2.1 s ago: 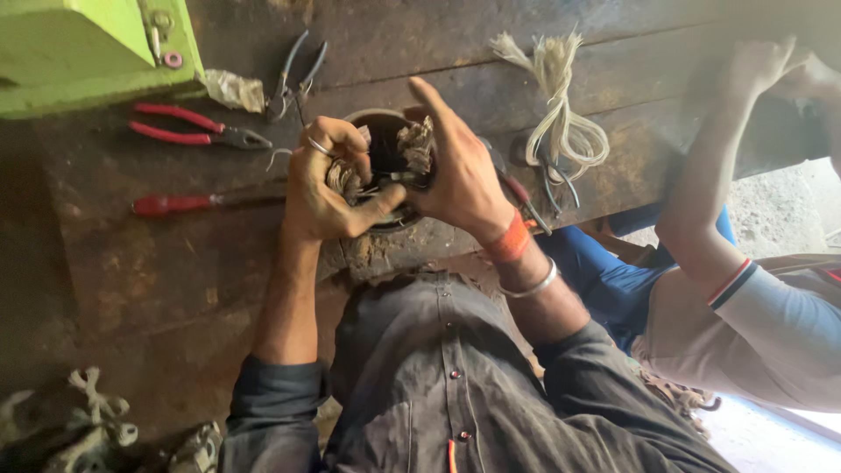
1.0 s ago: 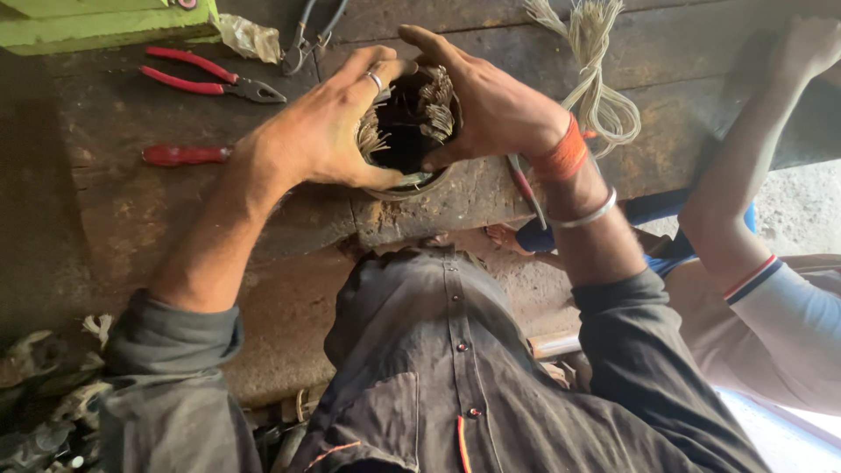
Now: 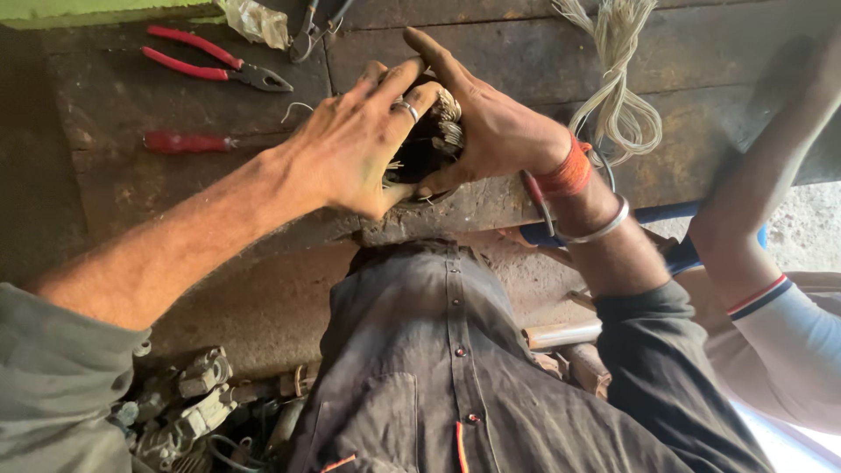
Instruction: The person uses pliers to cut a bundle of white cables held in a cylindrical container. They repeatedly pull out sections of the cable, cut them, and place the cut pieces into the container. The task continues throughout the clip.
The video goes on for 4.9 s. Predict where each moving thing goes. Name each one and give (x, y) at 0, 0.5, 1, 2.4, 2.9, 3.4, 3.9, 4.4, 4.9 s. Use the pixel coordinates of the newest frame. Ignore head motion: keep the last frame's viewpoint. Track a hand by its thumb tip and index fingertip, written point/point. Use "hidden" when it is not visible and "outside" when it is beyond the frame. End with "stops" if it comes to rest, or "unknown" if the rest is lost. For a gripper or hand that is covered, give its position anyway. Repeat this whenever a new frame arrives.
round metal housing with white wire windings: (414, 142) (419, 146) (425, 138) (427, 129) (420, 132) (427, 133) (429, 141) (429, 141) (423, 136)
long red-handled cable cutter: (534, 188) (534, 188) (534, 188) (534, 188) (534, 188) (534, 188) (534, 188) (543, 166) (560, 194)
left hand: (398, 191)/(431, 82) (391, 198)/(427, 96) (400, 200)/(426, 87) (406, 144)/(408, 126) (434, 139)/(417, 113) (435, 150)/(440, 138) (427, 173)/(437, 148) (418, 162)/(429, 131) (417, 156)/(424, 140)
right hand: (428, 196)/(416, 23) (425, 195)/(434, 26) (430, 197)/(426, 35) (431, 155)/(427, 139) (451, 164)/(460, 158) (448, 165)/(456, 167) (461, 161)/(471, 158) (537, 221)/(552, 206) (576, 221)/(590, 219)

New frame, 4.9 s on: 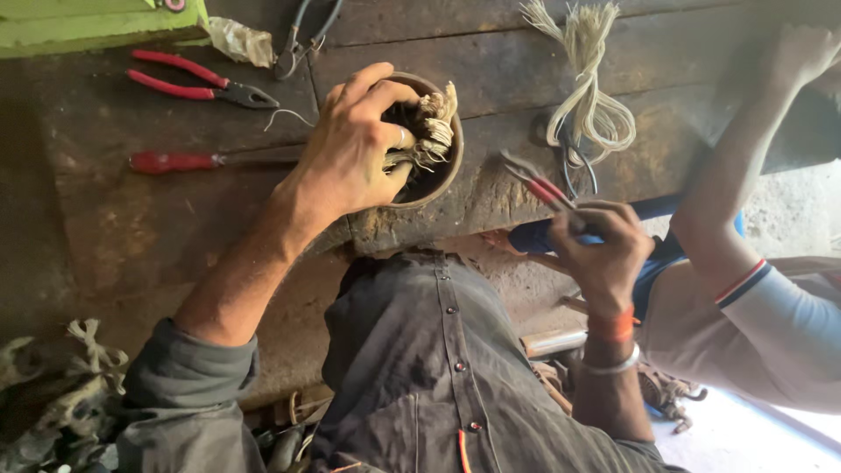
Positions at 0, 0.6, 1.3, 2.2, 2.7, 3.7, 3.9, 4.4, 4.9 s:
round metal housing with white wire windings: (407, 141) (408, 133) (403, 150) (403, 150) (403, 150) (403, 150) (425, 143) (437, 145) (429, 148)
long red-handled cable cutter: (541, 188) (547, 176) (412, 162) (447, 227) (435, 231) (440, 241) (439, 233) (425, 219) (477, 246)
left hand: (402, 160)/(408, 144) (412, 149)/(414, 120) (397, 106)/outside (504, 222)/(412, 108) (485, 208)/(447, 133) (405, 231)/(390, 122) (389, 192)/(375, 78) (384, 137)/(403, 70) (393, 152)/(398, 92)
right hand: (559, 216)/(573, 213) (693, 263)/(609, 245) (435, 281)/(436, 255) (448, 328)/(497, 112) (420, 316)/(456, 154) (468, 257)/(425, 251) (461, 263)/(432, 277) (438, 268)/(425, 278) (490, 279)/(484, 257)

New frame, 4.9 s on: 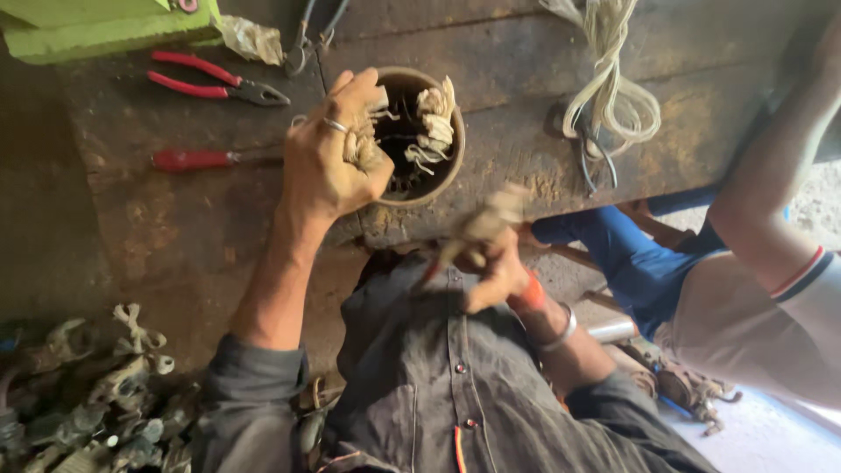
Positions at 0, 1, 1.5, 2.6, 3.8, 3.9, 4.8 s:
round metal housing with white wire windings: (401, 137) (371, 149) (374, 140) (390, 133) (380, 146) stops
long red-handled cable cutter: (470, 236) (530, 159) (522, 153) (526, 149) (517, 150) (527, 165) (527, 165)
left hand: (381, 143)/(377, 81) (383, 169)/(373, 70) (410, 134)/(417, 106) (415, 159)/(388, 143) (410, 173)/(385, 155) (399, 175)/(382, 158) (404, 179)/(391, 167)
right hand: (481, 270)/(481, 248) (529, 193)/(542, 155) (518, 186)/(539, 158) (521, 182)/(543, 154) (511, 169)/(532, 150) (496, 166)/(508, 152) (437, 175)/(446, 186)

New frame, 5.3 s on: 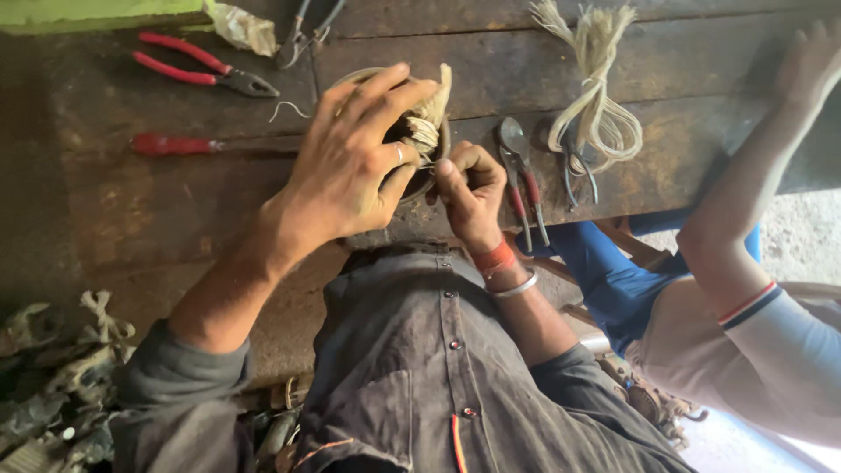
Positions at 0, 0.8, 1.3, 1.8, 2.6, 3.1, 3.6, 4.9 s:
round metal housing with white wire windings: (394, 135) (386, 133) (384, 135) (393, 133) (402, 138) (420, 133) (408, 132) (394, 148)
left hand: (416, 173)/(414, 154) (403, 151)/(401, 140) (411, 157)/(404, 151) (407, 175)/(411, 149) (430, 188)/(429, 163) (432, 187)/(423, 169) (396, 173)/(343, 102) (414, 189)/(403, 168)
right hand: (446, 162)/(455, 183) (424, 192)/(425, 185) (421, 190)/(418, 184) (372, 203)/(446, 109) (388, 204)/(465, 116) (396, 198)/(469, 111) (392, 207)/(460, 116) (380, 189)/(443, 132)

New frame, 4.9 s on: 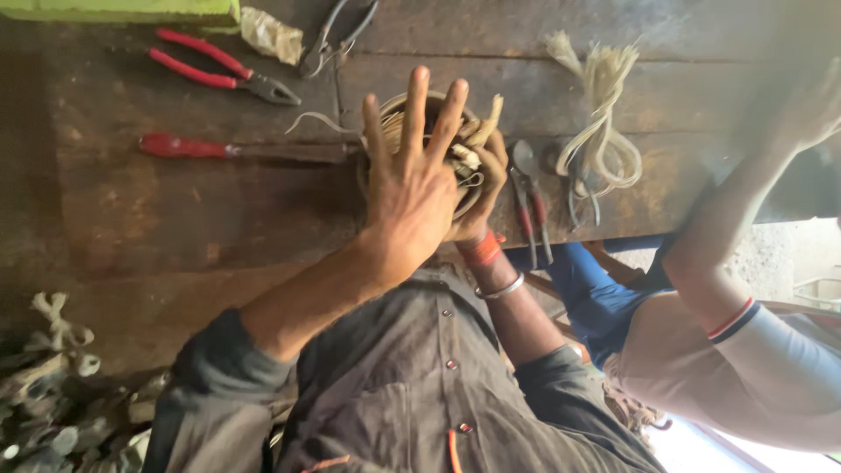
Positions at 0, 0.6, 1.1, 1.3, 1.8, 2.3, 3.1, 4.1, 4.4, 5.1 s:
left hand: (443, 199)/(432, 178) (465, 172)/(446, 158) (446, 190)/(414, 164) (438, 189)/(419, 171) (441, 183)/(425, 166) (431, 180)/(433, 170) (427, 190)/(422, 179) (320, 204)/(280, 137) (470, 172)/(435, 143) (454, 177)/(430, 152)
right hand: (410, 197)/(478, 146) (409, 223)/(475, 146) (405, 217)/(459, 138) (403, 210)/(460, 140) (401, 220)/(467, 143) (403, 223)/(464, 143) (405, 219)/(468, 142) (412, 228)/(473, 142) stops

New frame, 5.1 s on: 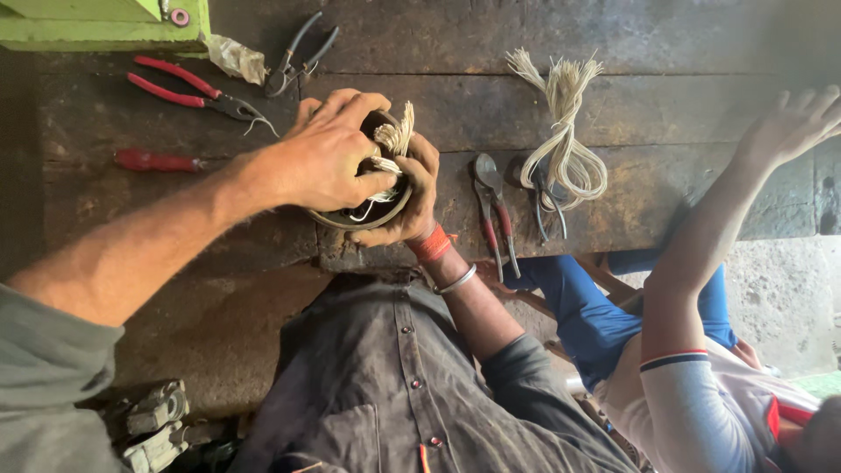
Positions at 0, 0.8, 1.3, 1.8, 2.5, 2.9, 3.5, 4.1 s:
round metal housing with white wire windings: (361, 171) (358, 173) (360, 171) (355, 164) (353, 168) (348, 172) (341, 164) (351, 165)
left hand: (387, 188)/(369, 164) (363, 190)/(375, 165) (352, 186)/(343, 171) (353, 195)/(341, 185) (362, 195)/(351, 179) (354, 200)/(339, 188) (330, 200)/(319, 192) (351, 193)/(347, 182)

